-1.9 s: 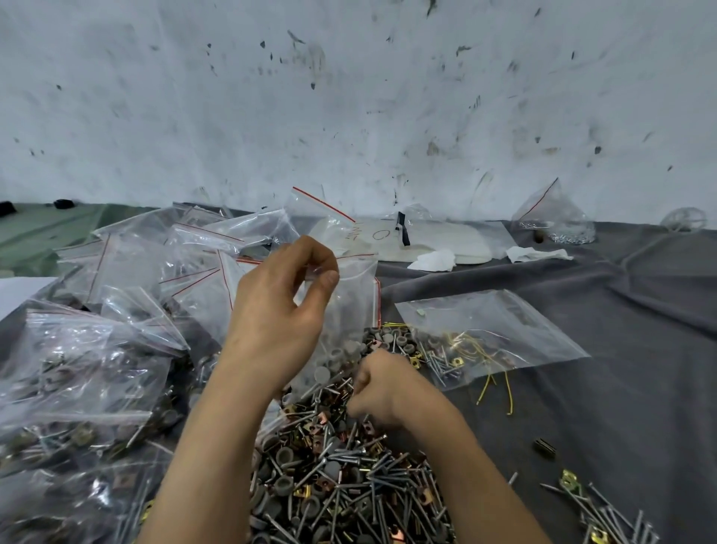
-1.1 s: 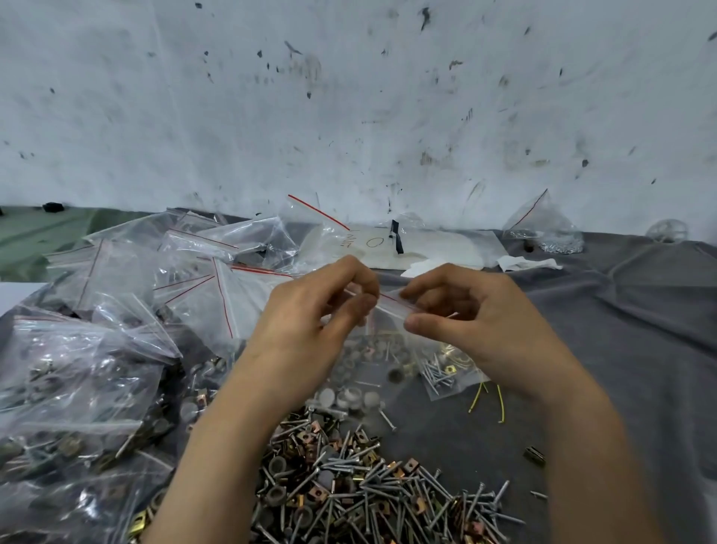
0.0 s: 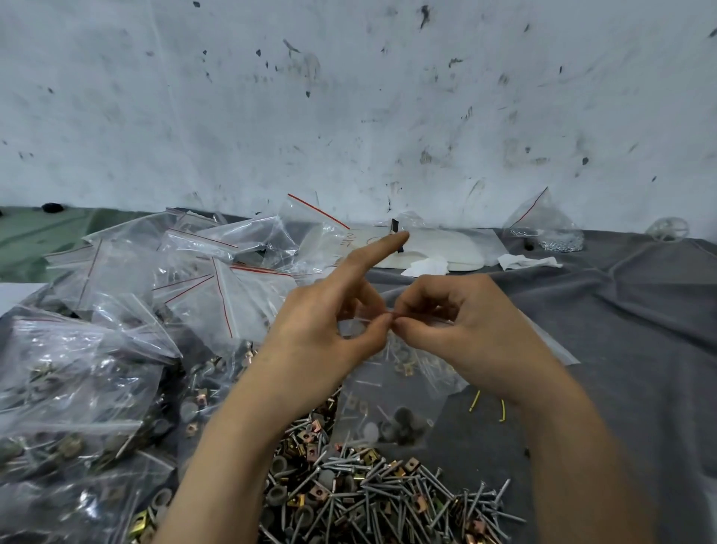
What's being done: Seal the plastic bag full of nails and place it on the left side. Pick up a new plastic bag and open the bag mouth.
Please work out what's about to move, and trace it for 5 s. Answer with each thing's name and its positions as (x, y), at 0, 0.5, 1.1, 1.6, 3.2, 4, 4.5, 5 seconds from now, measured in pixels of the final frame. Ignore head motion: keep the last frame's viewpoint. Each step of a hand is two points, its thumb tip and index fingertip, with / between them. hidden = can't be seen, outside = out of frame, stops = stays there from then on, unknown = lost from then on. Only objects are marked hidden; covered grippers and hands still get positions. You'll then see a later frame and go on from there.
clear zip bag with nails and gray caps: (387, 387) (402, 360) (412, 368) (409, 402) hidden hidden hidden hidden
clear zip bag with red stripe: hidden hidden hidden hidden outside (535, 305) (386, 435) (410, 470)
left hand: (396, 318)/(410, 224) (387, 309)/(386, 306) (401, 315)/(370, 330) (424, 333)/(403, 344) unknown
right hand: (387, 324)/(390, 326) (405, 329)/(417, 327) (444, 319)/(487, 330) (413, 307)/(457, 337) outside (513, 344)/(514, 332) (405, 411)/(413, 416) (424, 407)/(425, 410)

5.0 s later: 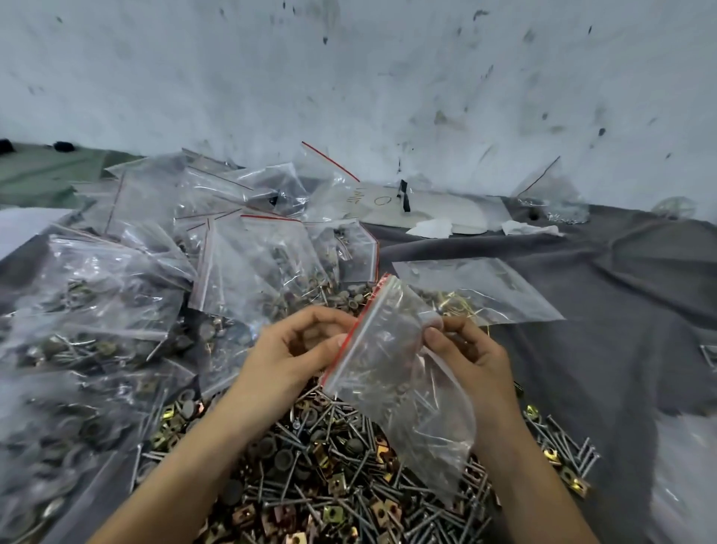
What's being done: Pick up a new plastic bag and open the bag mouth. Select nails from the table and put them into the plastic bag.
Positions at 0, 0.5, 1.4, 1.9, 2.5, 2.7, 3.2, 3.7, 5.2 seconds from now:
clear zip bag with red stripe: (403, 379) (429, 373) (370, 322) (382, 315) (356, 275) (372, 287) (396, 322) (385, 317) (389, 320)
left hand: (348, 346)/(354, 326) (369, 374)/(378, 374) (340, 364)/(339, 366) (362, 358)/(357, 360) (320, 320)/(334, 310) (344, 338)/(358, 328) (375, 365)/(381, 357) (368, 360)/(379, 351) (365, 363)/(378, 359)
right hand: (420, 334)/(420, 334) (430, 331)/(429, 325) (412, 355)/(411, 336) (439, 318)/(439, 293) (389, 379)/(385, 379) (427, 330)/(424, 321) (436, 327)/(445, 293) (388, 372)/(385, 369) (413, 350)/(408, 342)

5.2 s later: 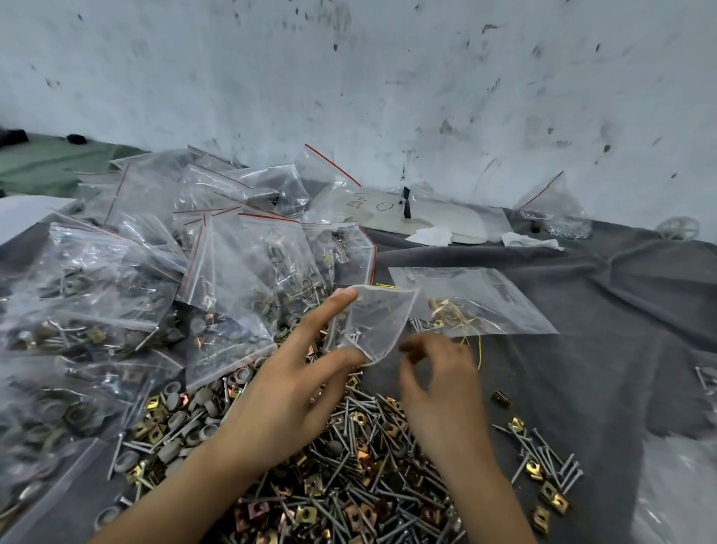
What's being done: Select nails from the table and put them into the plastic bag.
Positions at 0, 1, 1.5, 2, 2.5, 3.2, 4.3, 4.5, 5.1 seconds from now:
clear zip bag with red stripe: (375, 322) (373, 323) (376, 327) (367, 317) (381, 327) (370, 306) (364, 296) (356, 293) (371, 313)
left hand: (348, 363)/(362, 360) (352, 364)/(358, 366) (354, 368)/(362, 367) (345, 360)/(356, 359) (364, 371)/(368, 369) (341, 352)/(353, 347) (336, 343)/(349, 338) (330, 337)/(341, 335) (352, 355)/(365, 348)
right hand: (399, 354)/(395, 346) (387, 393)/(374, 381) (395, 396)/(391, 381) (385, 341)/(381, 339) (383, 343)/(384, 325) (356, 392)/(362, 389) (406, 356)/(396, 331) (395, 387)/(392, 372) (397, 351)/(387, 337)

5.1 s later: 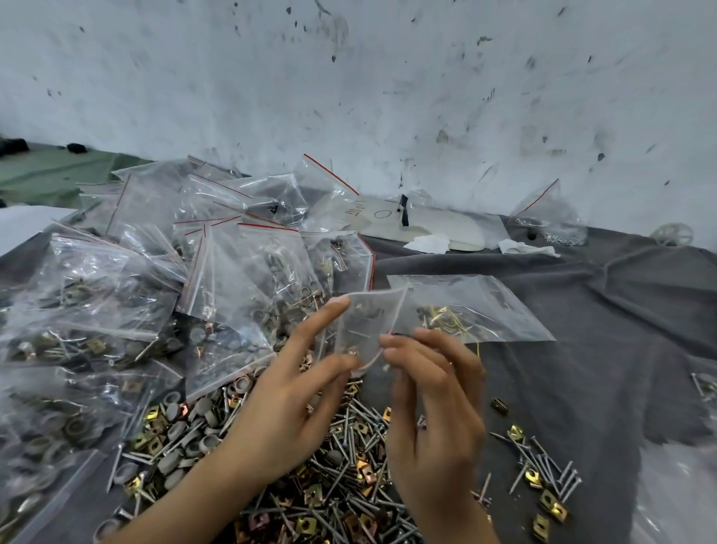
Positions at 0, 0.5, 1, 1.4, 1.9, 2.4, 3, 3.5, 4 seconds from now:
clear zip bag with red stripe: (370, 323) (368, 320) (373, 321) (366, 321) (375, 336) (375, 337) (377, 338) (380, 346) (370, 333)
small brass clip: hidden hidden hidden (400, 397) (400, 382) hidden hidden hidden hidden
left hand: (351, 365)/(364, 358) (344, 362)/(358, 354) (345, 360)/(352, 350) (348, 366)/(352, 358) (358, 385)/(365, 370) (359, 383)/(365, 370) (360, 385)/(369, 375) (367, 391)/(374, 380) (357, 382)/(365, 375)
right hand: (395, 361)/(386, 347) (446, 332)/(445, 308) (388, 403)/(386, 393) (398, 398)/(393, 389) (403, 389)/(398, 379) (437, 327)/(429, 317) (406, 402)/(398, 390) (386, 338)/(391, 331) (383, 439)/(382, 421)

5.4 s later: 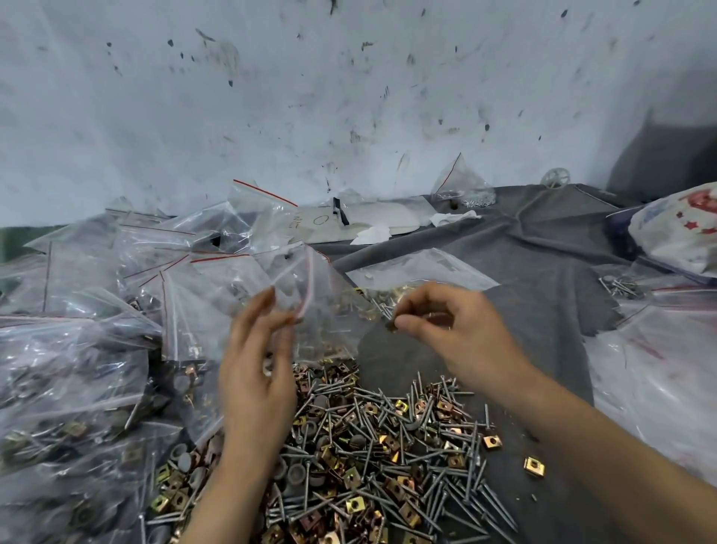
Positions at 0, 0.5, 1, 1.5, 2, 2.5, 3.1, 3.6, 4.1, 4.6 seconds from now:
clear zip bag with red stripe: (319, 305) (353, 313) (362, 246) (391, 213) (367, 247) (356, 266) (348, 297) (338, 315) stops
left hand: (292, 324)/(301, 312) (344, 344)/(345, 334) (326, 198)/(340, 183) (325, 194)/(346, 180) (301, 222)/(320, 207) (288, 238)/(307, 220) (272, 295)/(283, 281) (272, 325)/(275, 306) (272, 329)/(276, 311) (268, 332)/(271, 312)
right hand: (392, 321)/(392, 316) (396, 297)/(392, 276) (344, 338)/(352, 326) (416, 299)/(393, 302) (405, 330)/(405, 307) (407, 344)/(400, 334) (397, 347)/(382, 346) (399, 359)/(395, 333) (407, 356)/(393, 342) (404, 357)/(391, 350)

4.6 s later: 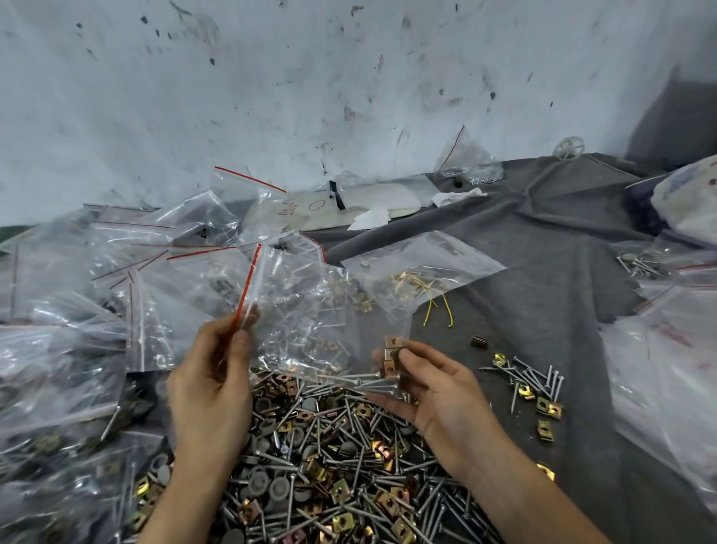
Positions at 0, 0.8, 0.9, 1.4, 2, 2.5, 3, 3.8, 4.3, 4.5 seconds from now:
clear zip bag with red stripe: (323, 319) (288, 313) (286, 311) (290, 303) (287, 301) (305, 321) (300, 305) (290, 303) stops
left hand: (242, 336)/(247, 312) (243, 333)/(246, 322) (246, 333)/(246, 322) (252, 335)/(264, 320) (248, 335)/(259, 318) (279, 342)/(287, 329) (260, 337)/(270, 322) (237, 330)/(239, 313) stops
right hand: (397, 356)/(383, 349) (390, 371)/(378, 358) (381, 391)/(374, 392) (398, 408)/(386, 395) (387, 384)/(380, 373) (286, 285)/(282, 282) (387, 356)/(381, 355) (359, 388)/(362, 390) (369, 346)/(370, 346) (378, 333)/(372, 328)

